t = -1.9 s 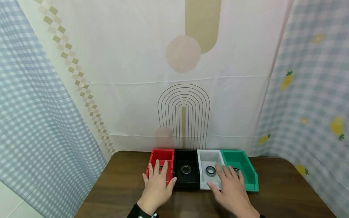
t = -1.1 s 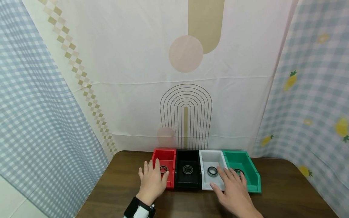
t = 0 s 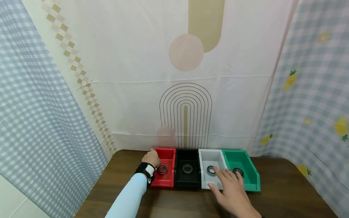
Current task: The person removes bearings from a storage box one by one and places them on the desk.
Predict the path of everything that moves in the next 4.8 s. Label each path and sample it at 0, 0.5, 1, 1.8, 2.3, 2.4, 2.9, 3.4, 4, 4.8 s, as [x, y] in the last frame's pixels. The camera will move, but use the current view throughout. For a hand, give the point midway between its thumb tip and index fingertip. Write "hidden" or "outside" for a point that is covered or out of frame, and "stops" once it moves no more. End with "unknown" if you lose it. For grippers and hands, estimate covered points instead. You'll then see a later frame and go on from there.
right hand: [212, 175] [209, 177] [204, 182] [199, 182] [188, 174] [186, 173] [173, 171] [166, 168] [164, 173] [165, 173]

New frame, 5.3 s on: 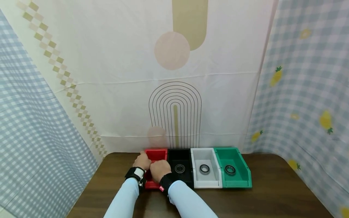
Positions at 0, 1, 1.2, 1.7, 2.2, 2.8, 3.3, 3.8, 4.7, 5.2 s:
metal ball bearing with black seal: hidden hidden hidden hidden [154, 174] [155, 185] [155, 187] [154, 192] [150, 210] [147, 215]
right hand: [157, 173] [158, 176] [157, 175] [155, 174] [157, 176] [154, 187] [153, 189] [153, 195] [148, 213] [146, 217]

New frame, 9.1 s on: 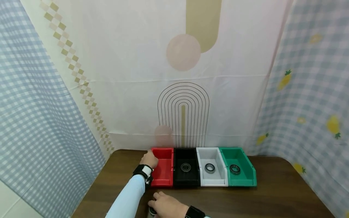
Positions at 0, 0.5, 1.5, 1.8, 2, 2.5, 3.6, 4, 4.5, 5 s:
left hand: [155, 156] [155, 155] [169, 169] [170, 171] [171, 171] [172, 169] [176, 160] stops
right hand: [153, 213] [156, 210] [197, 172] [198, 172] [198, 172] [199, 172] [198, 172] stops

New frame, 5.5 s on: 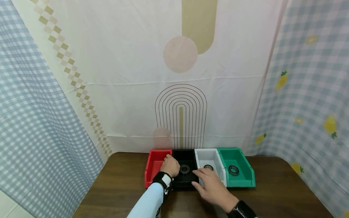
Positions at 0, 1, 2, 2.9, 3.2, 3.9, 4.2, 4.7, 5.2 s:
right hand: [193, 176] [183, 171] stops

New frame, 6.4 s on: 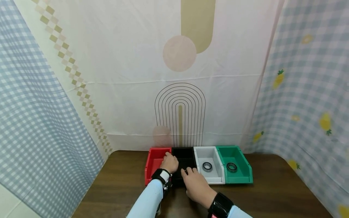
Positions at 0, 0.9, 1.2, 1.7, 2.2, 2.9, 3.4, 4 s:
metal ball bearing with black seal: hidden [188, 185] [187, 186] [184, 194] [181, 207] stops
right hand: [185, 179] [185, 183] [184, 184] [181, 194] [179, 207] stops

